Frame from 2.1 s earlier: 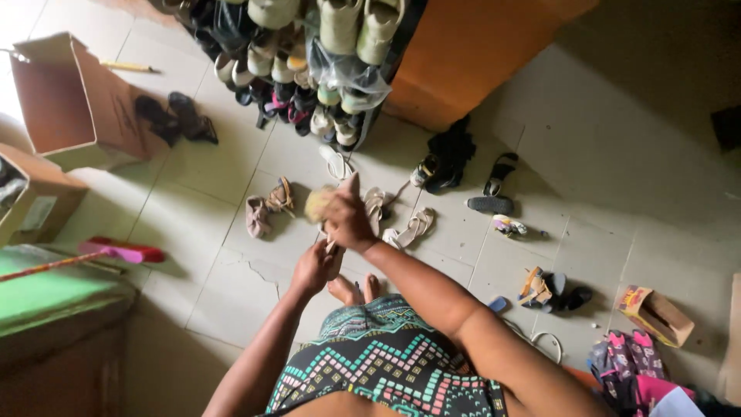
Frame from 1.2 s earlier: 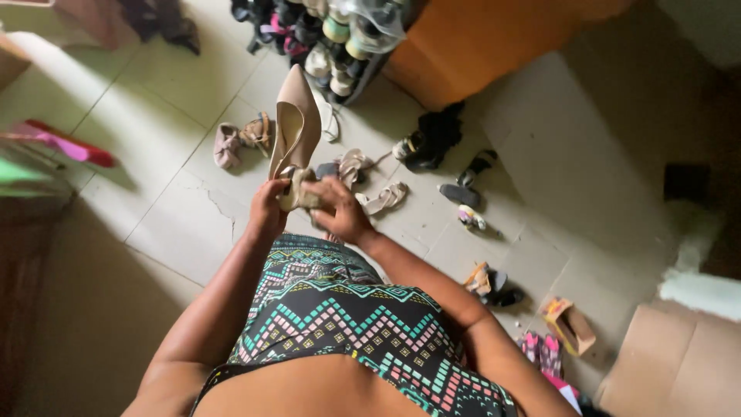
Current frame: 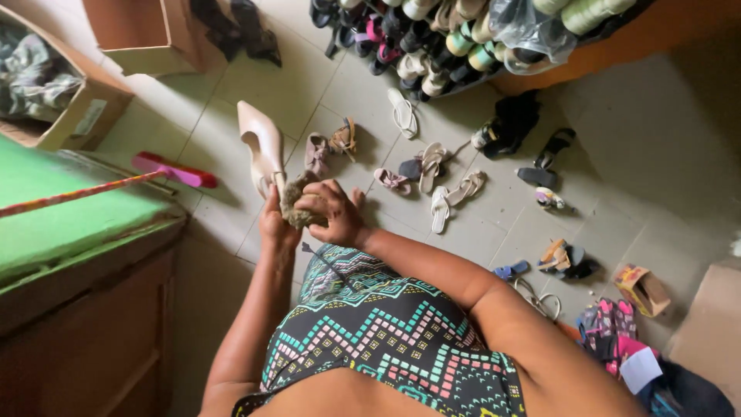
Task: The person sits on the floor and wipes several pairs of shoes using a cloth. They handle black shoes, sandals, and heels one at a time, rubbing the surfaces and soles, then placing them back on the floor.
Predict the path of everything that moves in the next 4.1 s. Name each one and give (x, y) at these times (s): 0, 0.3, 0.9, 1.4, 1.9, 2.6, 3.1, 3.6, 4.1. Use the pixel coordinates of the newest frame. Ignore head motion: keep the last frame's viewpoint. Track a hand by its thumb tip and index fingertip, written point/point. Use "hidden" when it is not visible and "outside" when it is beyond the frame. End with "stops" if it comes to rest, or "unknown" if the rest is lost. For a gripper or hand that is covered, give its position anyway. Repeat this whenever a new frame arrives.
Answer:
tan cleaning sponge: (300, 200) (338, 214) (333, 164) (280, 168) (309, 100) (336, 21) (332, 31) (310, 118) (304, 169)
beige pointed slingback heel: (263, 148) (246, 132) (276, 115) (295, 92) (349, 38) outside (362, 9) (362, 9) hidden
left hand: (269, 187)/(287, 178) (248, 166)/(263, 156) (275, 138)/(278, 134) (278, 120)/(283, 117) (269, 100)/(274, 99) (259, 115)/(265, 113) (257, 116)/(262, 114) (260, 112)/(263, 118) (278, 138)/(281, 141)
right hand: (314, 227)/(303, 207) (340, 220)/(335, 204) (351, 152)/(341, 144) (285, 135)/(285, 127) (323, 74)/(327, 70) outside (359, 11)/(351, 13) (332, 103)/(326, 103) (328, 163)/(320, 164)

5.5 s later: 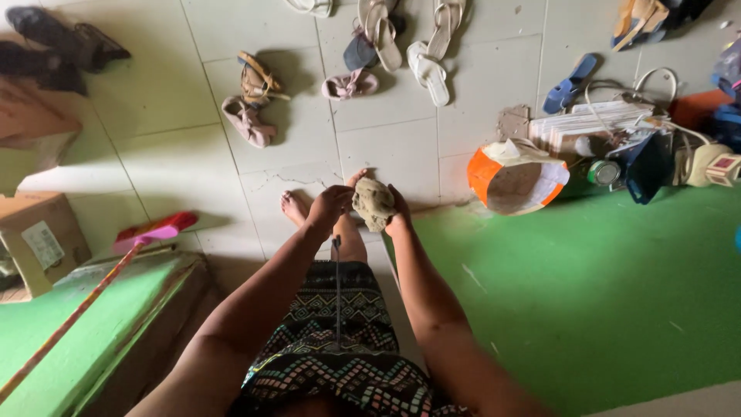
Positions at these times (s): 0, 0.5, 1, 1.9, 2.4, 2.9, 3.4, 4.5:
tan cleaning sponge: (373, 203) (329, 197) (321, 209) (513, 181) (539, 137) (647, 131) (638, 97) (682, 69)
left hand: (349, 195)/(353, 193) (284, 201)/(289, 197) (295, 201)/(299, 198) (438, 156)/(439, 153) (442, 71)/(442, 70) (575, 88)/(570, 89) (603, 29)/(600, 32) (726, 43)/(715, 49)
right hand: (392, 186)/(378, 186) (348, 176)/(340, 179) (338, 183)/(332, 185) (543, 176)/(528, 161) (572, 135)/(558, 121) (682, 122)/(665, 112) (676, 78)/(664, 76) (699, 57)/(699, 59)

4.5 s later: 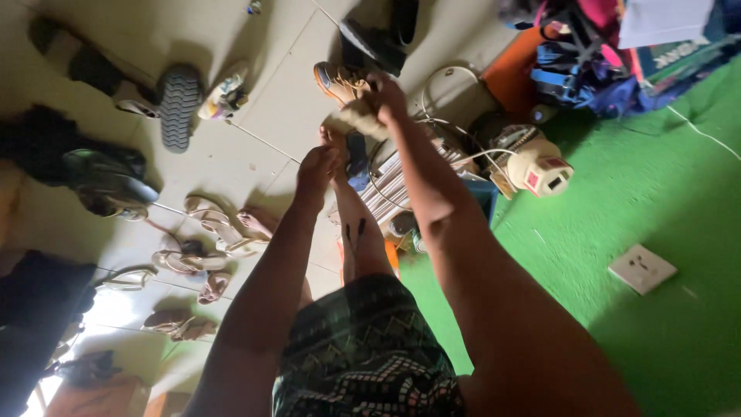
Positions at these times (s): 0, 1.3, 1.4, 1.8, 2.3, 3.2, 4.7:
tan cleaning sponge: (357, 118) (319, 154) (307, 163) (211, 253) (174, 221) (131, 363) outside
black loafer: (372, 46) (291, 132) (279, 137) (240, 171) (241, 236) (171, 306) (247, 381)
left hand: (331, 153)/(334, 151) (244, 153)/(271, 135) (234, 171)/(247, 139) (201, 237)/(201, 202) (192, 319)/(193, 277) (145, 416)/(135, 374) outside
right hand: (361, 90)/(369, 76) (294, 148)/(291, 140) (283, 153)/(280, 144) (226, 257)/(204, 240) (184, 222)/(155, 220) (143, 372)/(122, 349) outside

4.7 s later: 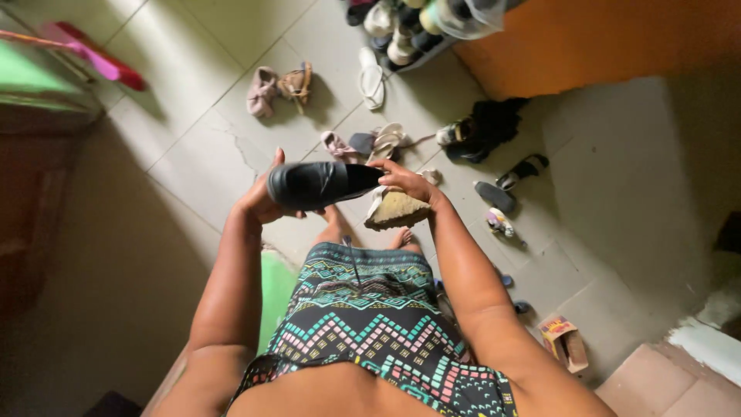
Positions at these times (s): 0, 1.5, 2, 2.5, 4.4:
tan cleaning sponge: (396, 208) (314, 107) (315, 66) (332, 76) (333, 19)
black loafer: (324, 184) (335, 40) (360, 9) (375, 26) hidden
left hand: (278, 150)/(318, 173) (253, 71)/(260, 70) (249, 61)/(259, 64) (270, 65)/(279, 70) (270, 82)/(276, 83)
right hand: (381, 181)/(366, 165) (323, 83)/(305, 85) (335, 50)/(320, 47) (353, 61)/(347, 63) outside

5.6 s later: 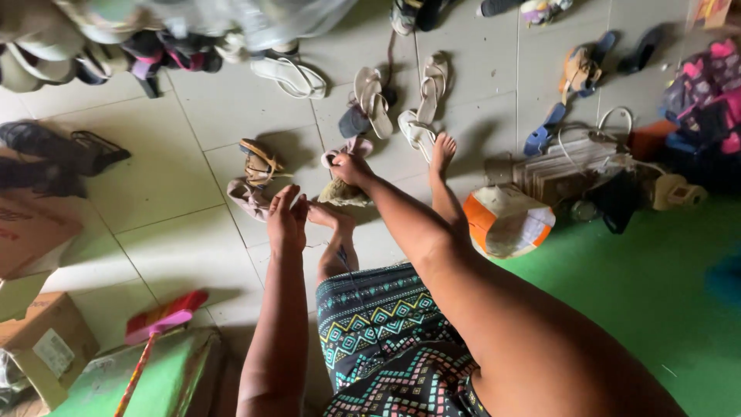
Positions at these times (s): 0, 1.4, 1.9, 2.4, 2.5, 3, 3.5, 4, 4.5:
tan cleaning sponge: (343, 191) (520, 93) (554, 80) (492, 70) (487, 73) (458, 61) (444, 113) (371, 125) (342, 143)
black-soled sandal with pale straps: (498, 6) (498, 6) (524, 33) (495, 68) (483, 72) (456, 104) (381, 133) (363, 143) (329, 156)
left hand: (289, 193)/(290, 190) (495, 40)/(501, 16) (508, 52)/(497, 45) (465, 97)/(479, 99) (453, 105)/(469, 105) (425, 137)/(453, 139) (371, 177)/(392, 164) (362, 190)/(363, 178) (353, 196)/(337, 185)
right hand: (330, 168)/(332, 160) (531, 75)/(523, 77) (571, 79)/(560, 71) (498, 78)/(495, 67) (494, 77)/(489, 65) (471, 72)/(463, 64) (440, 101)/(435, 96) (376, 132)/(371, 113) (330, 131)/(337, 120)

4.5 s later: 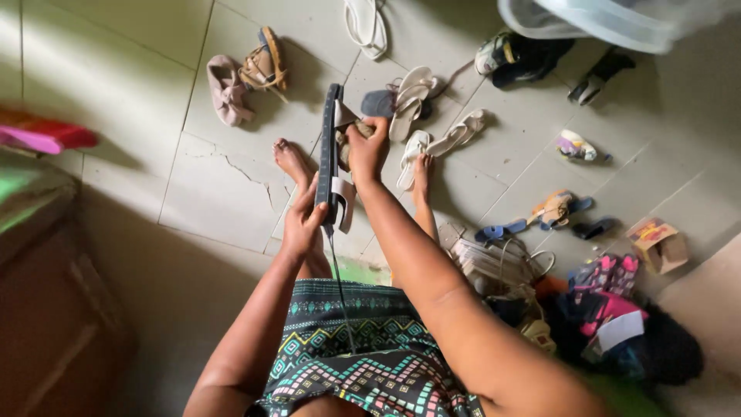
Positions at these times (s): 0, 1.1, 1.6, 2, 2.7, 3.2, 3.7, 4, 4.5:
tan cleaning sponge: (352, 145) (292, 93) (290, 177) (356, 203) (358, 167) (389, 111) (417, 22) (413, 9) (393, 13)
black-soled sandal with pale straps: (333, 156) (287, 138) (273, 114) (299, 102) (344, 74) (403, 30) outside outside outside
left hand: (324, 205)/(317, 179) (261, 186)/(291, 171) (265, 169)/(261, 148) (288, 156)/(306, 142) (306, 151)/(321, 141) (313, 154)/(317, 143) (325, 166)/(329, 157) (326, 164)/(331, 155) (321, 157)/(325, 148)
right hand: (351, 125)/(365, 121) (321, 113)/(305, 83) (320, 192)/(297, 180) (345, 146)/(331, 156) (350, 125)/(349, 107) (399, 68)/(397, 59) outside outside outside

